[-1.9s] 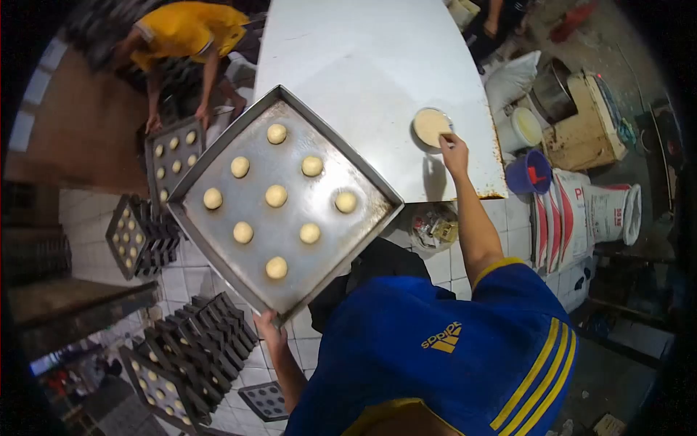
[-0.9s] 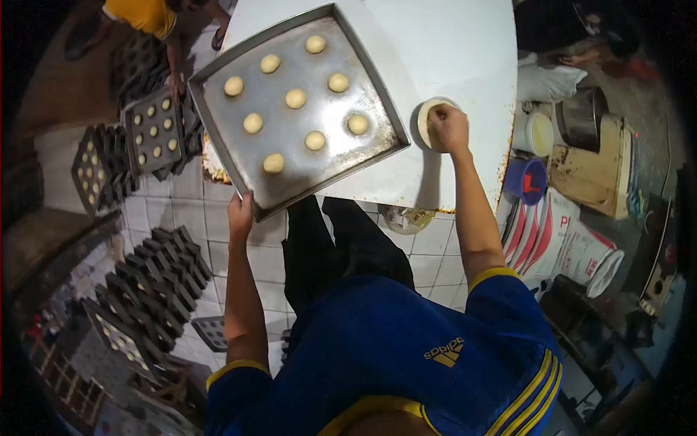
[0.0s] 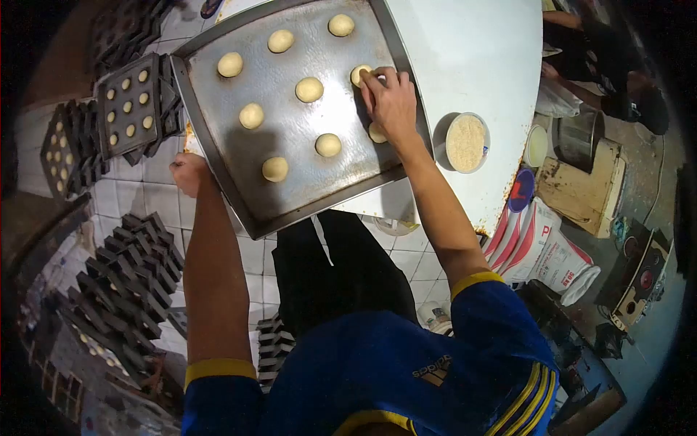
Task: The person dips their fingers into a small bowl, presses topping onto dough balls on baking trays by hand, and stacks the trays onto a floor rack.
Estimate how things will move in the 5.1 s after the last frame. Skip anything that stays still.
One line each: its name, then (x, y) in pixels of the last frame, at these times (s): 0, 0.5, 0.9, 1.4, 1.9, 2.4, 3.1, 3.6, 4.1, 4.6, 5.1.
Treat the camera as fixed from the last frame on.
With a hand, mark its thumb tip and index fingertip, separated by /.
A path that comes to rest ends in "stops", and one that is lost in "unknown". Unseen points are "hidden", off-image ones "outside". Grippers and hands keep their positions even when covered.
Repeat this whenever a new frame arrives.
right hand: (364, 86)/(365, 75) (477, 134)/(481, 132) (466, 139)/(470, 139) (378, 120)/(379, 116) (305, 100)/(307, 89) (439, 150)/(443, 145) (427, 136)/(428, 132) (244, 117)/(245, 112) (254, 141)/(252, 112) (450, 152)/(454, 149) (449, 148)/(454, 145)

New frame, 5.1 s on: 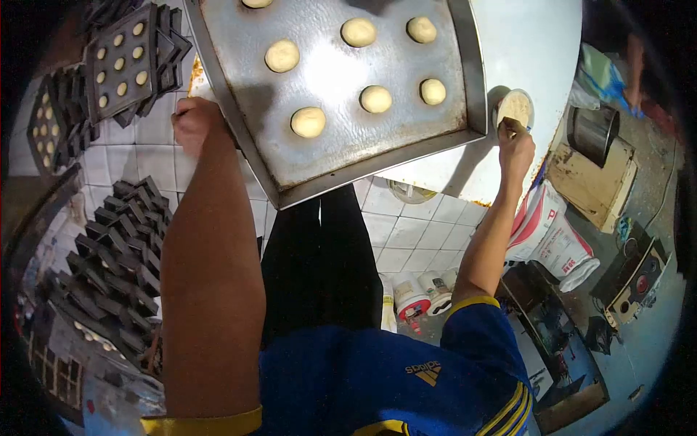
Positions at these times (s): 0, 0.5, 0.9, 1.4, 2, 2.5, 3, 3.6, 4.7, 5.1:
left hand: (182, 109)/(192, 114) (181, 109)/(191, 113) (181, 108)/(192, 113) (181, 108)/(191, 114) (179, 110)/(189, 114) (180, 108)/(190, 112) (181, 109)/(192, 114) (180, 110)/(191, 115) (181, 105)/(187, 114) (226, 179)/(219, 171)
right hand: (503, 123)/(507, 121) (452, 98)/(453, 92) (437, 108)/(445, 92) (514, 106)/(518, 105) (401, 106)/(403, 99) (371, 130)/(389, 102) (510, 105)/(515, 105) (466, 105)/(462, 99) (414, 141)/(410, 119) (456, 197)/(448, 192)

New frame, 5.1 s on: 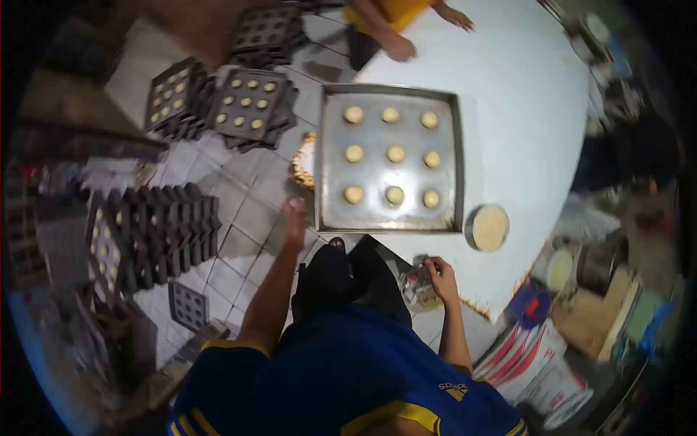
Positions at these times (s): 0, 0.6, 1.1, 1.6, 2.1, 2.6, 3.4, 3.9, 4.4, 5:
square metal baking tray with nine dough balls: (105, 249) (105, 249) (99, 255) (104, 264) (256, 199) (385, 169) (390, 162) stops
left hand: (300, 200)/(295, 198) (191, 287)/(194, 286) (114, 259)/(127, 257) (145, 302)/(147, 298) (224, 308)/(228, 312) (324, 248)/(325, 237) (324, 250)/(322, 242) (287, 295)/(286, 292) (285, 295)/(284, 291) (289, 310)/(288, 306)
right hand: (427, 259)/(425, 260) (404, 209)/(389, 219) (322, 233)/(318, 240) (328, 235)/(323, 236) (491, 253)/(494, 250) (495, 237)/(497, 234) (445, 197)/(446, 195) (493, 216)/(499, 210) (488, 213)/(490, 213) (400, 211)/(404, 204)

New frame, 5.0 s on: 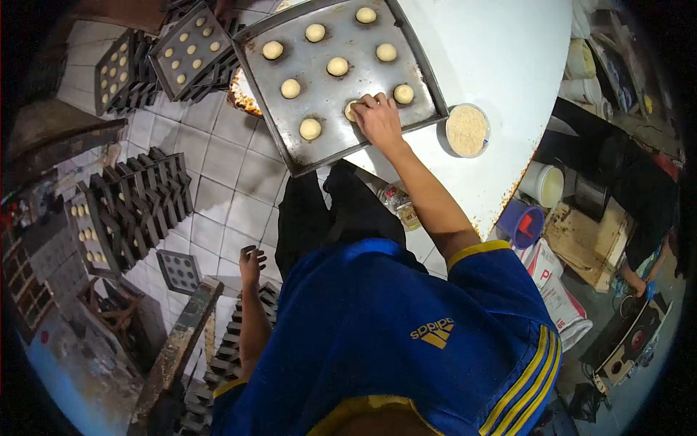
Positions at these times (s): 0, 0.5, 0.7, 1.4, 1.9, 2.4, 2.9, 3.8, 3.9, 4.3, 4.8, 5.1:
left hand: (256, 249)/(255, 245) (255, 242)/(255, 238) (252, 237)/(252, 233) (266, 256)/(264, 253) (280, 266)/(279, 263) (271, 251)/(270, 249) (254, 233)/(253, 230) (251, 247)/(251, 244) (249, 250)/(248, 248) (250, 256)/(250, 254) (254, 241)/(253, 238) (249, 231)/(248, 228)
right hand: (352, 116)/(356, 108) (441, 105)/(450, 101) (462, 117)/(465, 114) (349, 110)/(352, 107) (305, 136)/(305, 131) (364, 124)/(364, 110) (456, 134)/(458, 130) (295, 89)/(299, 86) (281, 89)/(284, 85) (281, 100)/(277, 89) (444, 129)/(448, 124) (454, 138)/(456, 134)

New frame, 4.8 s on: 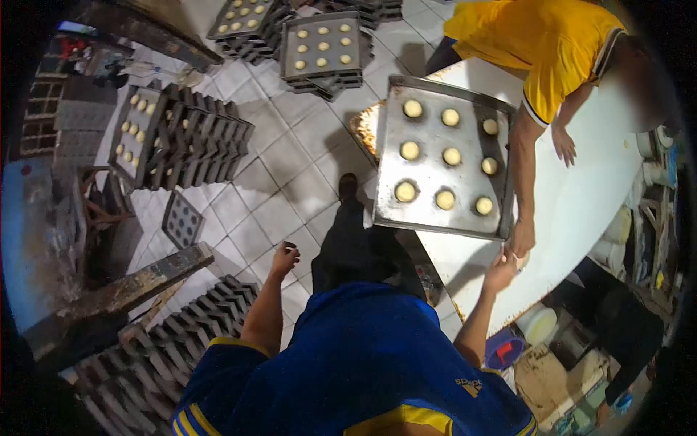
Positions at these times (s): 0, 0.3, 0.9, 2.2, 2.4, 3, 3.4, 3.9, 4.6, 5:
left hand: (296, 250)/(295, 246) (300, 240)/(298, 237) (293, 246)/(291, 242) (271, 235)/(272, 231) (277, 231)/(277, 228) (290, 240)/(290, 236) (306, 228)/(306, 223) (387, 193)/(381, 187) (298, 254)/(294, 251) (293, 262)/(290, 258)
right hand: (502, 250)/(505, 247) (503, 259)/(505, 256) (505, 260)/(507, 260) (446, 158)/(454, 151) (441, 163)/(455, 151) (518, 239)/(523, 238) (515, 255)/(516, 253) (512, 256)/(514, 254) (478, 172)/(478, 170) (414, 104)/(416, 102)

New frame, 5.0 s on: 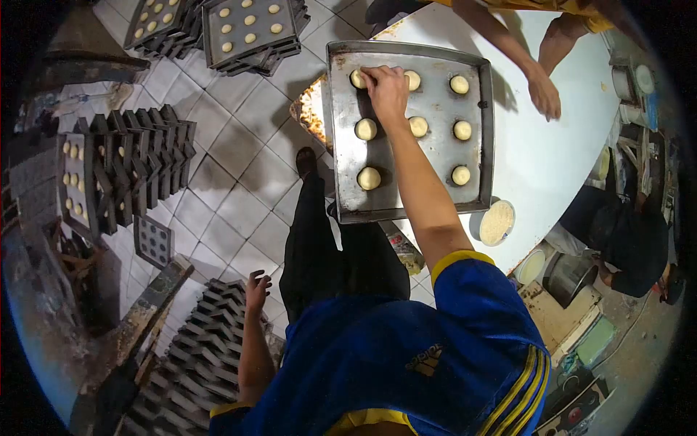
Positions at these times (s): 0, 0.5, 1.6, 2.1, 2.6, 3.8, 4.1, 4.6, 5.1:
square metal baking tray with nine dough balls: (73, 180) (73, 180) (73, 180) (72, 183) (78, 193) (417, 142) (431, 140) stops
left hand: (267, 275)/(264, 270) (266, 245)/(264, 239) (114, 247)/(119, 241) (93, 236)/(97, 231) (106, 263)/(111, 258) (316, 208)/(316, 186) (338, 196)/(333, 181) (300, 233)/(291, 218) (287, 257)/(280, 245)
right hand: (363, 76)/(366, 72) (349, 95)/(361, 68) (414, 244)/(414, 255) (312, 214)/(320, 223) (330, 215)/(335, 207) (504, 219)/(505, 219) (510, 215)/(509, 212) (475, 149)/(478, 147) (475, 170)/(482, 158)

